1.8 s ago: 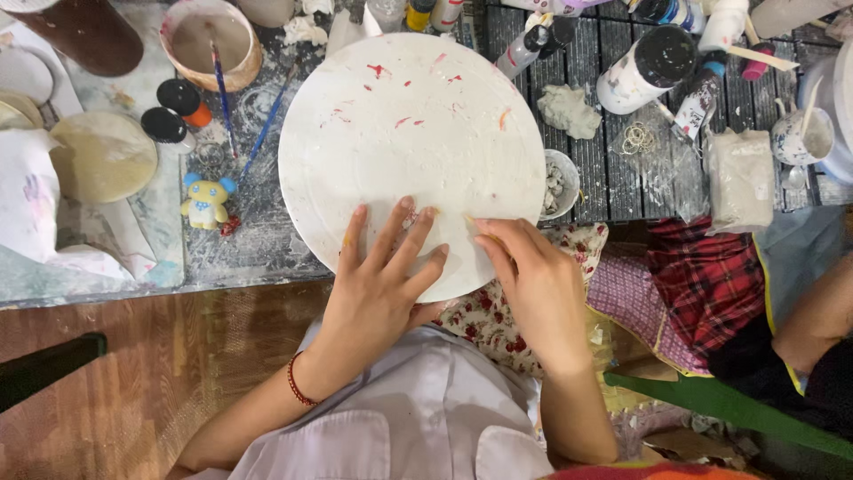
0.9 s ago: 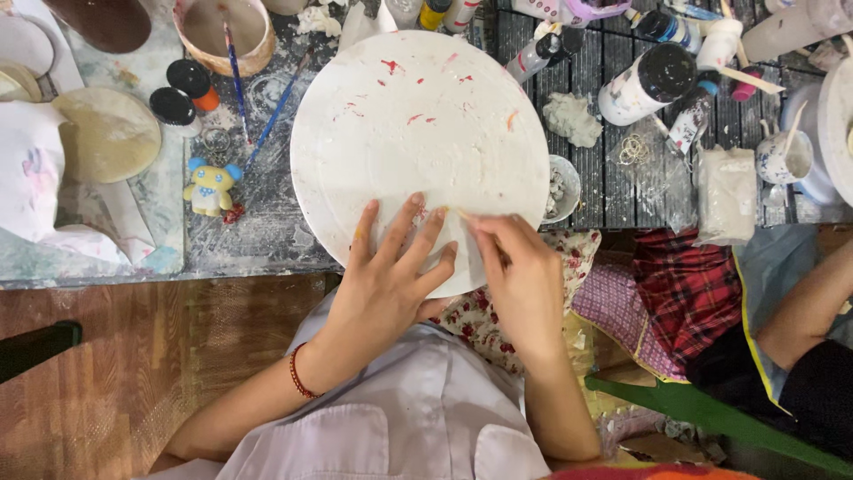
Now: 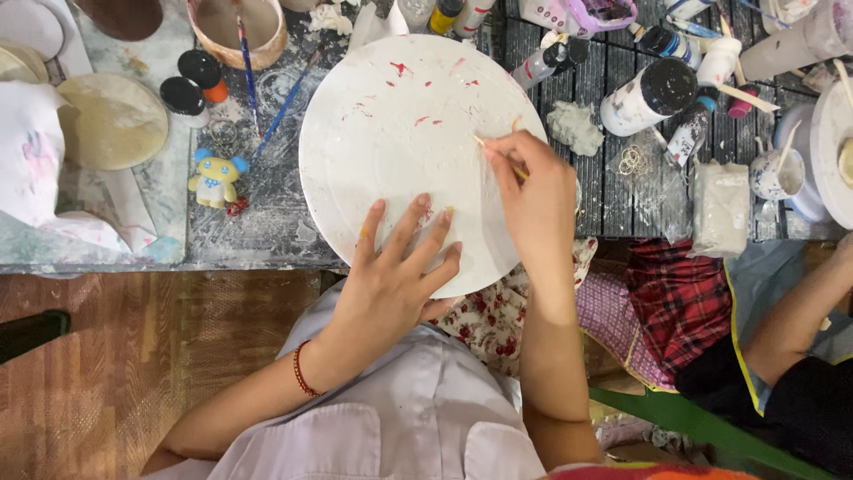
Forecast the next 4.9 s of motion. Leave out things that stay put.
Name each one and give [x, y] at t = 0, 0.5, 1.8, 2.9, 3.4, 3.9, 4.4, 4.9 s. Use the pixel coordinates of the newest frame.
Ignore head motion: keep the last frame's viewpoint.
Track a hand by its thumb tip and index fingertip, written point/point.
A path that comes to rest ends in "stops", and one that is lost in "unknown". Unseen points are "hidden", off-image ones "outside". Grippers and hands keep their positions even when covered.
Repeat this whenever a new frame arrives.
thin yellow sculpting tool: [504, 157] [503, 178] [520, 218] [554, 192] [533, 169] [527, 187] [526, 279] [537, 211]
right hand: [492, 153]/[495, 145] [498, 177]/[498, 176] [509, 216]/[514, 213] [531, 176]/[536, 174] [531, 167]/[534, 164] [527, 185]/[531, 185] [514, 267]/[518, 259] [536, 205]/[537, 199]

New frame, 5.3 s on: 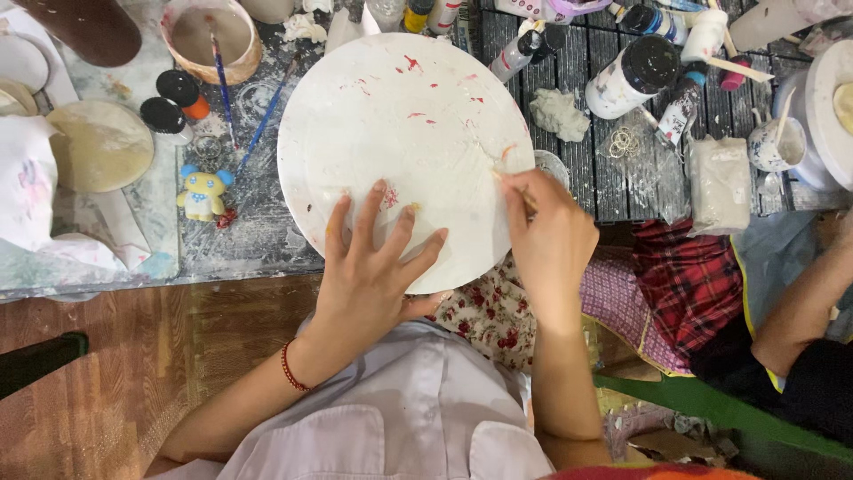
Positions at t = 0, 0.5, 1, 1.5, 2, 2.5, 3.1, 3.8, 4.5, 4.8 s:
white round paint-stained turntable: [407, 163] [410, 164] [414, 164] [414, 159] [415, 162] [416, 166] [422, 167] [424, 176] [419, 180] [416, 176]
thin yellow sculpting tool: [517, 191] [510, 195] [509, 224] [521, 255] [546, 216] [543, 201] [551, 202] [569, 214] [519, 195] [505, 215]
left hand: [451, 299]/[443, 232] [448, 302]/[443, 234] [440, 303]/[444, 236] [444, 307]/[444, 237] [441, 302]/[444, 237] [438, 306]/[442, 239] [431, 316]/[439, 247] [480, 293]/[460, 212] [480, 286]/[440, 230] [478, 278]/[437, 226]
right hand: [511, 186]/[515, 180] [513, 196]/[516, 193] [519, 232]/[518, 228] [525, 257]/[528, 248] [539, 208]/[541, 203] [534, 195]/[539, 190] [539, 195]/[546, 192] [559, 226]/[545, 231] [519, 212]/[547, 176] [505, 223]/[522, 177]

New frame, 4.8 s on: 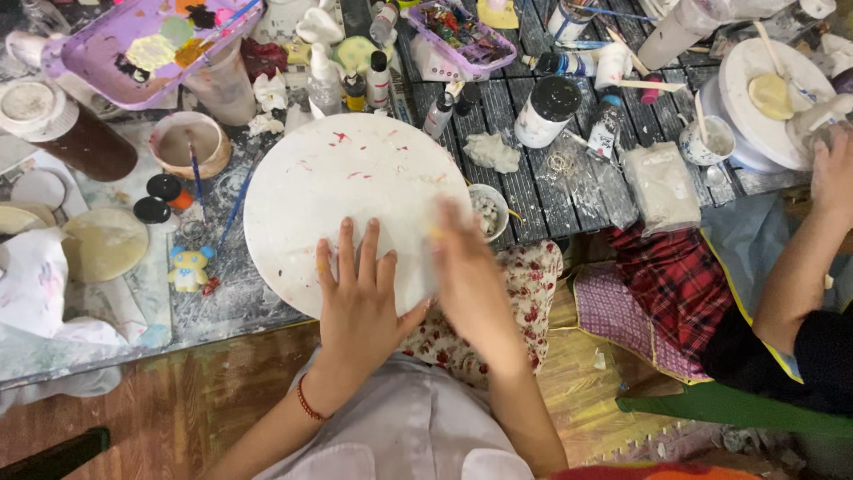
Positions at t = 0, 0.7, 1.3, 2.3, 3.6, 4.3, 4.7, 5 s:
thin yellow sculpting tool: [437, 236] [470, 221] [464, 219] [438, 238] [443, 204] [443, 218] [439, 211] [434, 215]
left hand: [428, 296]/[385, 256] [424, 306]/[387, 255] [421, 306]/[385, 252] [414, 321]/[431, 276] [420, 313]/[430, 277] [415, 317]/[425, 283] stops
right hand: [437, 243]/[445, 202] [471, 227]/[491, 202] [467, 232]/[476, 201] [454, 247]/[454, 241] [457, 206]/[454, 205] [459, 225]/[456, 221] [453, 213]/[449, 207] [452, 222]/[447, 219]

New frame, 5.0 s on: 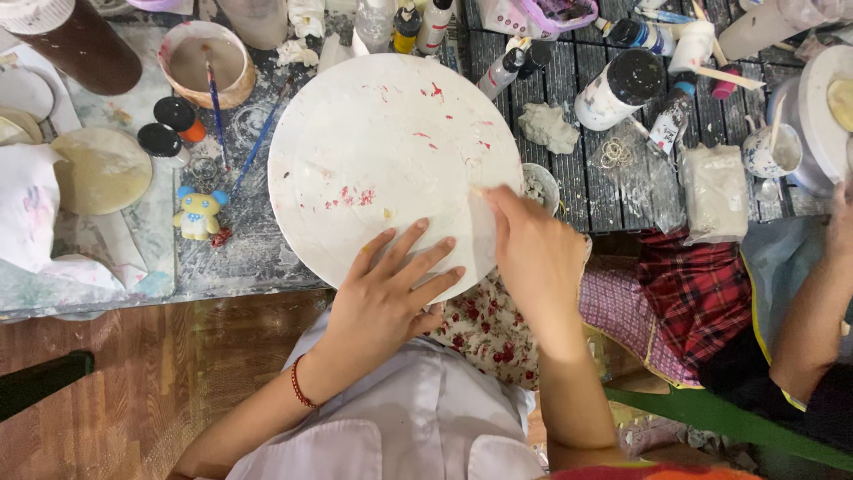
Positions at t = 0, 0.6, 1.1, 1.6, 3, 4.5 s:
thin yellow sculpting tool: [480, 192] [477, 195] [483, 240] [484, 183] [502, 197] [506, 213]
right hand: [499, 203]/[494, 198] [498, 205]/[494, 202] [502, 255]/[497, 245] [501, 196]/[499, 188] [519, 211]/[516, 201] [524, 222]/[522, 212]

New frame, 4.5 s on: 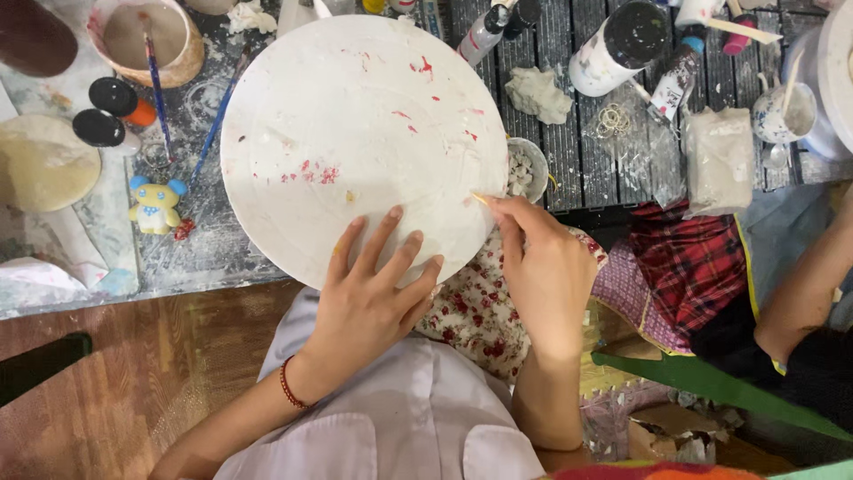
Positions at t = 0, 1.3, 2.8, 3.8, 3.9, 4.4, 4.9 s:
white round paint-stained turntable: [364, 156] [360, 177] [367, 172] [370, 179] [370, 181] [367, 176] [363, 166]
thin yellow sculpting tool: [482, 201] [475, 180] [522, 207] [483, 230] [494, 212] [521, 187] [503, 159]
left hand: [428, 293]/[434, 263] [446, 279]/[419, 249] [444, 296]/[460, 254] [464, 280]/[459, 203] [471, 276]/[461, 202] [471, 275]/[461, 199] [459, 289]/[455, 213]
right hand: [502, 211]/[499, 200] [480, 199]/[487, 190] [526, 223]/[524, 222] [496, 244]/[494, 247] [502, 226]/[500, 225] [522, 203]/[522, 204] [475, 174]/[485, 154]

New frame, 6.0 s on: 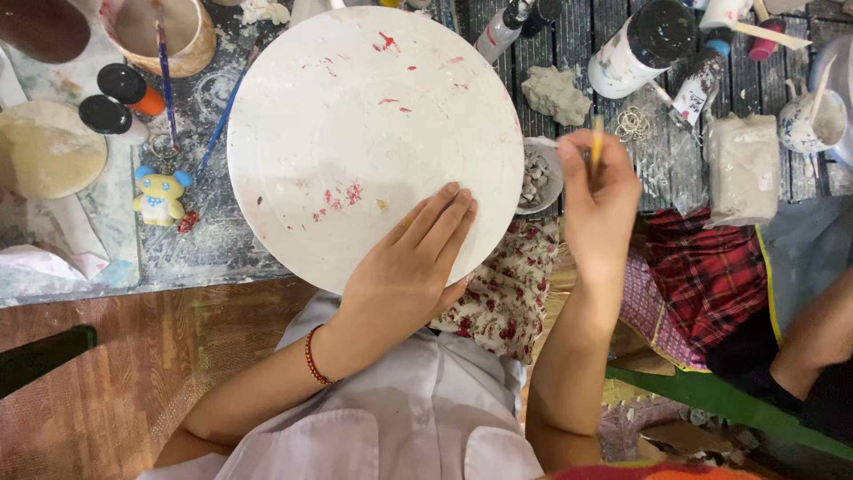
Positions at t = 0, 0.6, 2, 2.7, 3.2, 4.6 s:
thin yellow sculpting tool: [597, 144] [619, 172] [504, 164] [457, 208] [529, 186] [622, 163]
left hand: [459, 286]/[465, 204] [466, 288]/[469, 204] [455, 285]/[443, 207] [455, 286]/[447, 219] [456, 280]/[463, 225] [453, 285]/[464, 226]
right hand: [565, 144]/[566, 144] [596, 174]/[603, 163] [486, 176]/[498, 160] [464, 216]/[463, 179] [529, 191]/[527, 163] [583, 162]/[604, 161]

